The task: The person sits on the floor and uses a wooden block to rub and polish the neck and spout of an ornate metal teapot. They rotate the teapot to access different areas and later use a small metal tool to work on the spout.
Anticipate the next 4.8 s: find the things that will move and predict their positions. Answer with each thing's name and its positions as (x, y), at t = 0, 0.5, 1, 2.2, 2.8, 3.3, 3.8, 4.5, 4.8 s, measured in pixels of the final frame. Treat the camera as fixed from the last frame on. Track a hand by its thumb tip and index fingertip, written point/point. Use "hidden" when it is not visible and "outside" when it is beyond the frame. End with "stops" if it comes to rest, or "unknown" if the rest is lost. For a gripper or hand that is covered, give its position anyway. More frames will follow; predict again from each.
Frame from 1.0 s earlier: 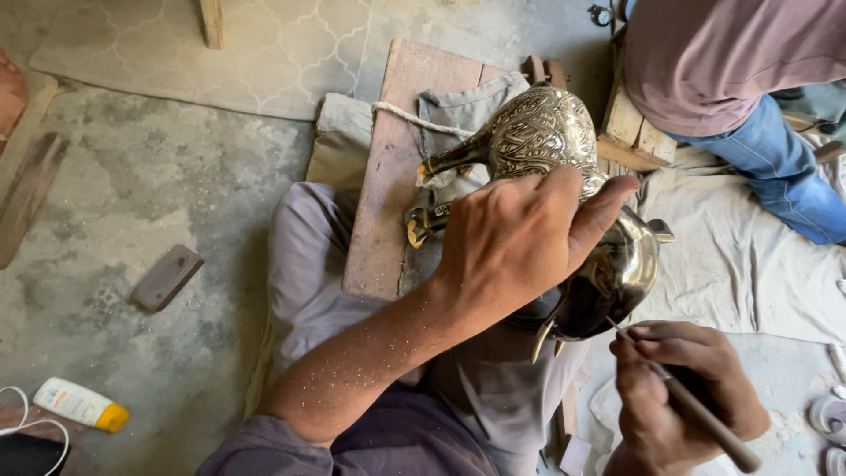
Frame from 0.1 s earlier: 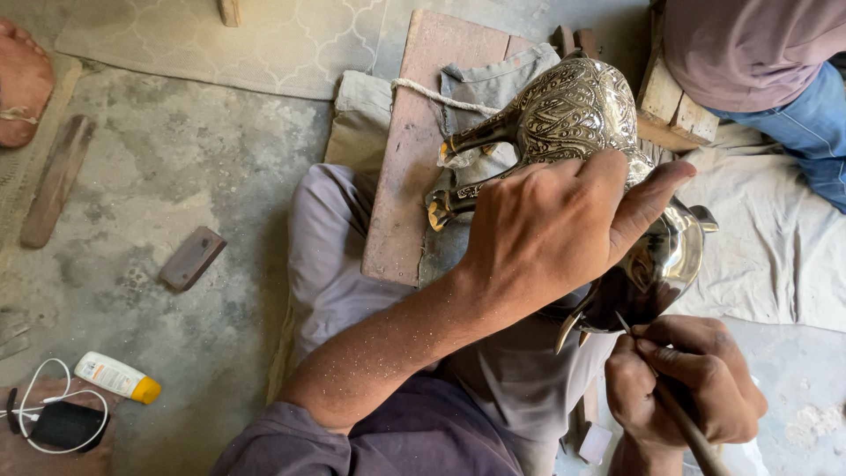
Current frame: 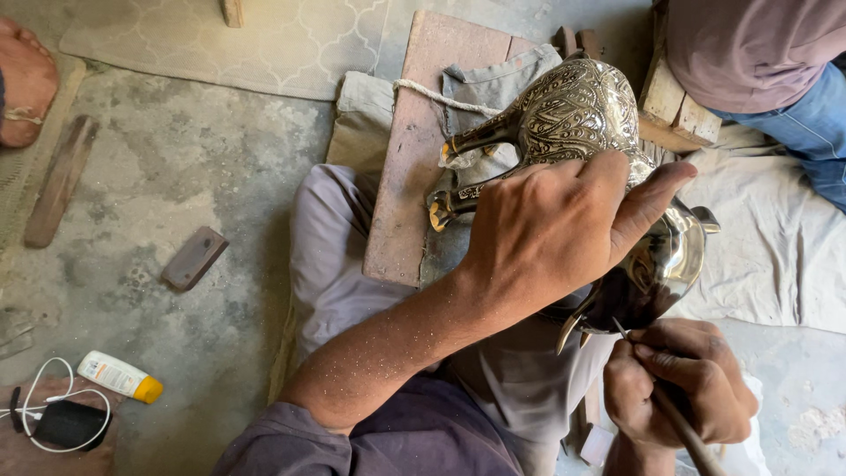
ornate brass elephant figure: (601, 178) (604, 180) (609, 188) (516, 215) (525, 212) (609, 221) stops
thin metal engraving tool: (669, 406) (650, 403) (717, 400) (637, 393) (634, 385) (809, 358) (843, 379) (807, 426) (783, 429)
left hand: (682, 198)/(595, 219) (680, 202)/(590, 217) (608, 253)/(536, 212) (478, 266)/(432, 293) (501, 264)/(440, 288) (639, 287)/(550, 273) (643, 308)/(557, 288) (648, 311)/(555, 298) (653, 313)/(556, 300)
right hand: (633, 332)/(650, 353) (614, 347)/(630, 358) (675, 370)/(685, 377) (612, 346)/(642, 364) (614, 347)/(639, 360) (728, 340)/(743, 340) (735, 347)/(765, 358) (722, 367)/(768, 386) (714, 374)/(750, 395)

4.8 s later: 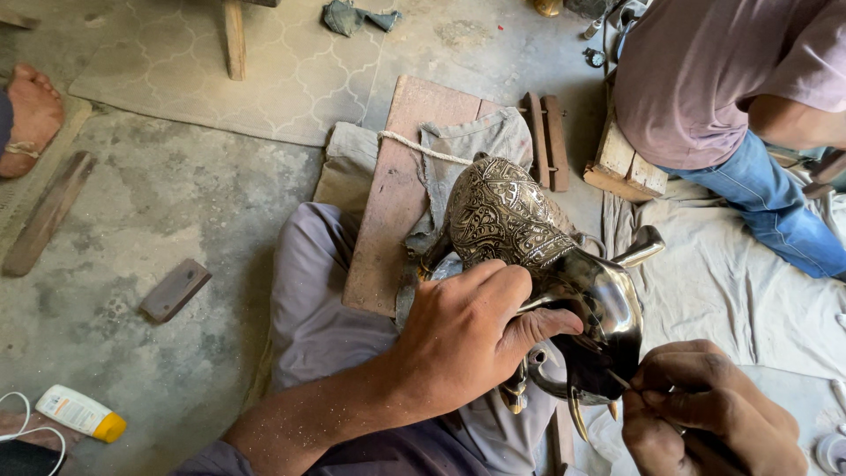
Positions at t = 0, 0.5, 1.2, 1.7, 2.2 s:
ornate brass elephant figure: (539, 254) (536, 262) (530, 267) (490, 270) (475, 268)
thin metal engraving tool: (687, 430) (682, 452) outside (715, 457) (656, 322)
left hand: (576, 328)/(501, 320) (574, 340)/(504, 323) (562, 351)/(493, 335) (515, 366)/(457, 351) (511, 370)/(448, 357)
right hand: (635, 385)/(662, 402) (623, 412)/(644, 417) (620, 434)/(648, 447) (648, 423)/(679, 419) (579, 346)/(597, 323)

